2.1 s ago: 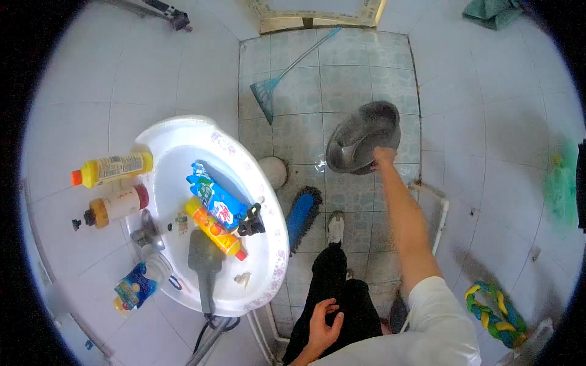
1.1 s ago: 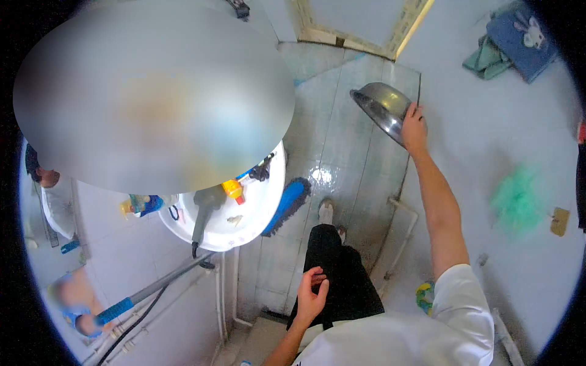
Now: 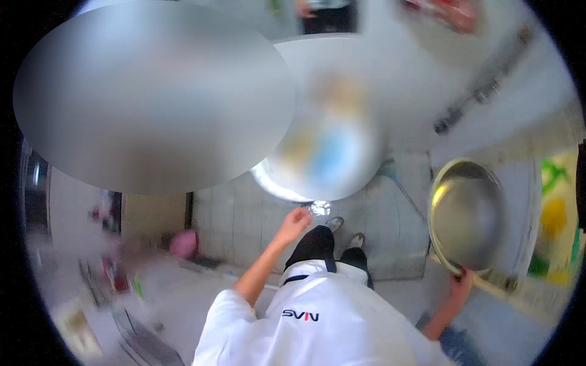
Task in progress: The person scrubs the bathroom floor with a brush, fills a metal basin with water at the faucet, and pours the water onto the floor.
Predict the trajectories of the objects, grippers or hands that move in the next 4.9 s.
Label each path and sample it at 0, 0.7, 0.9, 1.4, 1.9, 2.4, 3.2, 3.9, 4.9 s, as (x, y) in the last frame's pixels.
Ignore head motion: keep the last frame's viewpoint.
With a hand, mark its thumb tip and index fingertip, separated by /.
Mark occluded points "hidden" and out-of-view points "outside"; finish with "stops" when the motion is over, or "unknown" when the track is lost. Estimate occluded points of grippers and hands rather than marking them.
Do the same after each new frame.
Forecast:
metal basin: (468, 218) (186, 243) (166, 259) (150, 264) (148, 264) (157, 266) (168, 276) (169, 276) (162, 274)
left hand: (309, 217)/(310, 213) (140, 281)/(140, 285) (135, 283)/(132, 288) (128, 280)/(131, 283) (129, 283)/(130, 285) (196, 293)/(198, 297) (307, 245)/(307, 242) (308, 238)/(310, 236) (297, 246)/(299, 243)
right hand: (467, 263)/(465, 261) (208, 243)/(211, 235) (179, 255)/(182, 254) (155, 252)/(160, 248) (148, 248)/(154, 247) (151, 245)/(155, 246) (158, 259)/(168, 258) (160, 260)/(167, 260) (156, 256)/(161, 256)

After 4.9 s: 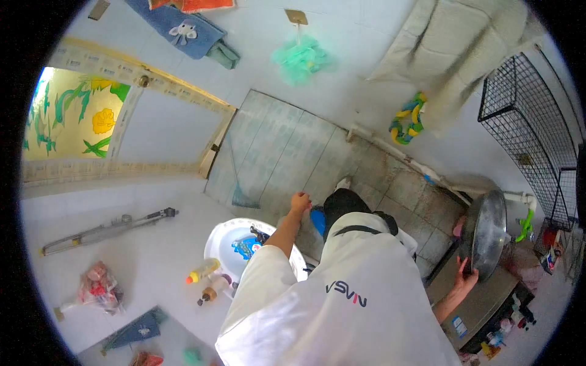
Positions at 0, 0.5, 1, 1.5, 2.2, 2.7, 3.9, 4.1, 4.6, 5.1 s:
metal basin: (484, 235) (488, 238) (488, 244) (488, 246) (489, 247) (487, 244) (485, 247) (489, 253) stops
left hand: (307, 193)/(307, 194) (316, 188)/(314, 187) (315, 186)/(315, 185) (317, 189)/(317, 189) (315, 186)/(315, 186) (319, 193)/(319, 192) (459, 228)/(453, 226) (473, 246)/(467, 244) (466, 244)/(466, 242) (466, 243)/(466, 242)
right hand: (473, 264)/(471, 257) (471, 268)/(470, 263) (471, 274)/(469, 269) (471, 276)/(470, 274) (471, 276)/(470, 273) (471, 278)/(469, 277) (467, 279)/(465, 276) (466, 277)/(466, 273) stops

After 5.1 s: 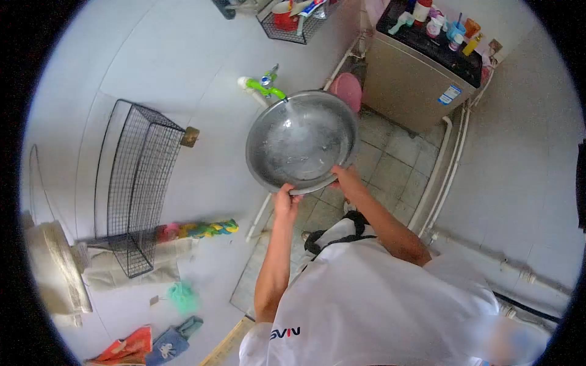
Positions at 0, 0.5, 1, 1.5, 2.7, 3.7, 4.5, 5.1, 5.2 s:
metal basin: (303, 142) (300, 139) (303, 140) (309, 136) (312, 129) (305, 159) (309, 257) (317, 281) (325, 282)
left hand: (291, 185)/(291, 183) (290, 183)/(289, 183) (290, 183)/(289, 184) (264, 200)/(273, 198) (262, 201)/(262, 198) (249, 146)/(240, 134) (273, 248)/(273, 244) (304, 268)/(304, 266) (314, 267)/(314, 266)
right hand: (333, 167)/(334, 161) (340, 157)/(339, 158) (338, 164)/(337, 161) (340, 162)/(337, 163) (344, 152)/(341, 153) (316, 192)/(319, 187) (294, 285)/(297, 282) (305, 299)/(306, 295) (313, 298)/(313, 294)

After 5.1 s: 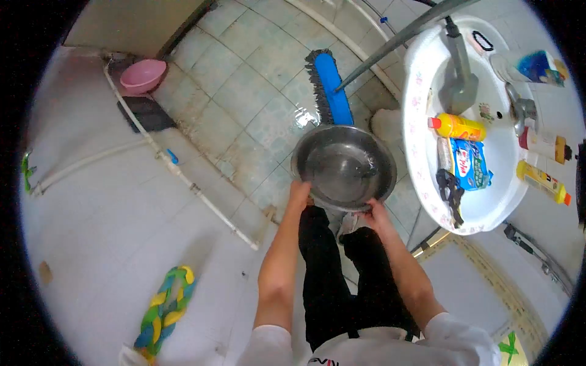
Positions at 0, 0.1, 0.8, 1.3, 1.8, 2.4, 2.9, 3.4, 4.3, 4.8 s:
metal basin: (343, 167) (349, 155) (347, 148) (342, 174) (296, 116) (288, 120) (240, 126) (245, 143) (55, 128) hidden
left hand: (311, 183)/(308, 182) (316, 165)/(316, 164) (316, 166)/(308, 157) (314, 189)/(309, 184) (273, 127)/(276, 131) (271, 141)/(269, 144) (231, 160)/(234, 160) (223, 178)/(230, 178) unknown
right hand: (368, 200)/(363, 196) (371, 186)/(365, 183) (372, 183)/(369, 179) (367, 199)/(362, 195) (316, 116)/(313, 119) (313, 119)/(310, 124) (253, 122)/(258, 121) (271, 144)/(275, 145) (73, 120)/(87, 94) (36, 140)/(48, 130)

